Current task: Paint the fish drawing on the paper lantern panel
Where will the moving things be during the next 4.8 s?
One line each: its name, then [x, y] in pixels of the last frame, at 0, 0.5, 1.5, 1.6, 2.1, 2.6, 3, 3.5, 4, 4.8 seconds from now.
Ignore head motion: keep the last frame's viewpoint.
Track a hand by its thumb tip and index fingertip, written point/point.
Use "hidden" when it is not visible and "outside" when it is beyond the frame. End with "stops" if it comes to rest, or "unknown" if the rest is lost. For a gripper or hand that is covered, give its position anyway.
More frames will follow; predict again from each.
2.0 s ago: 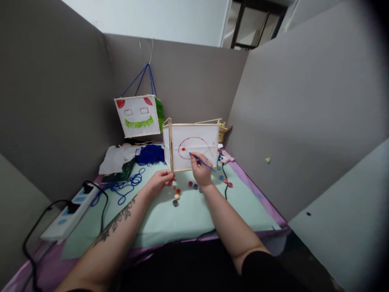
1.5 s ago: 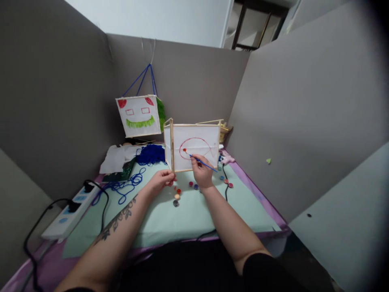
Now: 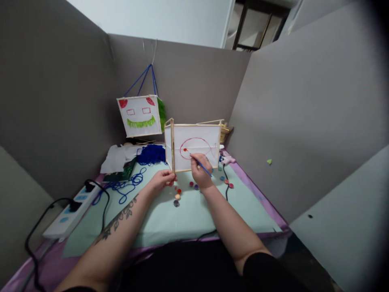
blue paintbrush: [201, 165] [202, 166] [202, 165] [201, 165] [202, 166] [251, 165] [234, 167] [225, 168] [226, 175] [192, 187]
left hand: [177, 176]/[175, 180] [177, 176]/[175, 179] [177, 176]/[175, 180] [177, 176]/[175, 180] [176, 176]/[175, 179] [169, 171]/[169, 174] [169, 176]/[168, 177] [171, 172]/[170, 174] [169, 176]/[169, 178] [174, 193]/[178, 191]
right hand: [194, 160]/[189, 157] [194, 160]/[189, 157] [194, 160]/[190, 157] [194, 160]/[190, 157] [194, 160]/[189, 157] [241, 157]/[238, 152] [231, 163]/[229, 158] [223, 163]/[224, 157] [216, 169]/[213, 169] [188, 187]/[182, 184]

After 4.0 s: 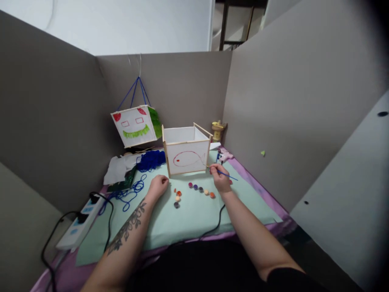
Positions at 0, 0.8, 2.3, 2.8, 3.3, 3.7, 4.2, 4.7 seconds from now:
blue paintbrush: [222, 173] [190, 188] [190, 200] [190, 199] [209, 185] [238, 191] [233, 181] [234, 184]
three-pot paint strip (dark, yellow, orange): [178, 199] [178, 193] [180, 194] [180, 192] [177, 192] [176, 191] [184, 179] [200, 180]
left hand: [168, 180]/[169, 182] [174, 196]/[178, 193] [176, 197]/[184, 190] [177, 196]/[184, 191] [171, 195]/[174, 184] [174, 193]/[174, 190] [181, 180]/[182, 174] [196, 180]/[196, 177]
right hand: [212, 168]/[209, 168] [186, 188]/[180, 187] [185, 199]/[182, 196] [185, 199]/[182, 196] [202, 183]/[197, 182] [233, 187]/[230, 184] [228, 182]/[226, 177] [231, 181]/[227, 179]

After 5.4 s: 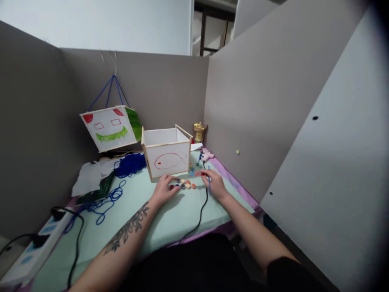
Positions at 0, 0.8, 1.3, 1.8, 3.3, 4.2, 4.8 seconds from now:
blue paintbrush: [210, 181] [206, 181] [200, 185] [201, 184] [208, 179] [183, 186] [182, 187]
three-pot paint strip (dark, yellow, orange): [183, 182] [183, 182] [183, 182] [183, 182] [194, 176] [172, 180] [173, 181]
five-pot paint strip (magenta to orange): [183, 187] [182, 186] [181, 186] [179, 186] [169, 179] stops
paint strip with blue and red pots: [198, 173] [200, 178] [195, 180] [196, 181] hidden [200, 180] [200, 180]
left hand: [179, 187]/[178, 179] [175, 190]/[176, 185] [175, 186]/[177, 186] [172, 184]/[174, 184] [164, 184]/[163, 181] [175, 181]/[175, 180] [176, 183]/[175, 187]
right hand: [202, 175]/[198, 172] [205, 178]/[201, 178] [197, 185]/[192, 184] [199, 184]/[193, 182] [198, 177]/[198, 176] [175, 181]/[171, 179] [175, 182]/[173, 181]

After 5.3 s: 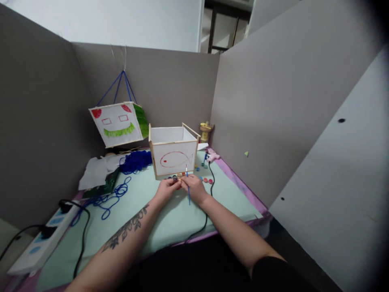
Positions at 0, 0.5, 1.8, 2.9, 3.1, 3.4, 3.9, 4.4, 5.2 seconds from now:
three-pot paint strip (dark, yellow, orange): [179, 180] [180, 180] [180, 183] [177, 185] stops
left hand: [182, 182]/[182, 187] [183, 182]/[183, 186] [175, 193]/[176, 181] [174, 189]/[174, 189] [174, 189]/[174, 189] [174, 191]/[175, 188] [171, 191]/[175, 186] [171, 192]/[174, 187] [174, 190]/[175, 186]
right hand: [181, 181]/[178, 181] [184, 179]/[180, 181] [186, 183]/[183, 180] [186, 184]/[181, 184] [183, 187]/[178, 184] [184, 186]/[179, 182] [185, 186]/[180, 182] [189, 181]/[184, 177] [183, 187]/[180, 189]

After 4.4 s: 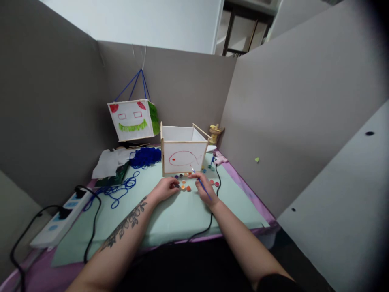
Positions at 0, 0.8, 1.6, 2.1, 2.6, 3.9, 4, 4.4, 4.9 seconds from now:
blue paintbrush: [202, 185] [197, 185] [199, 180] [198, 180] [199, 180] [201, 181] [200, 181] [199, 179] [200, 176]
right hand: [196, 180]/[191, 176] [189, 186]/[186, 187] [191, 182]/[190, 184] [191, 182]/[190, 184] [193, 181]/[191, 184] [195, 182]/[192, 183] [194, 183]/[191, 184] [193, 181]/[192, 183] [193, 178]/[192, 182]

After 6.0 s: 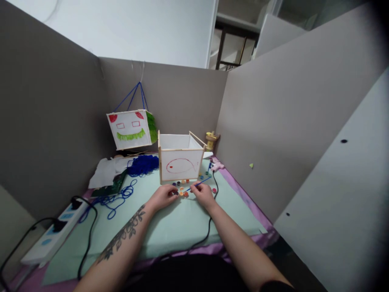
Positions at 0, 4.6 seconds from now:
left hand: [177, 196]/[179, 193] [151, 235]/[151, 228]

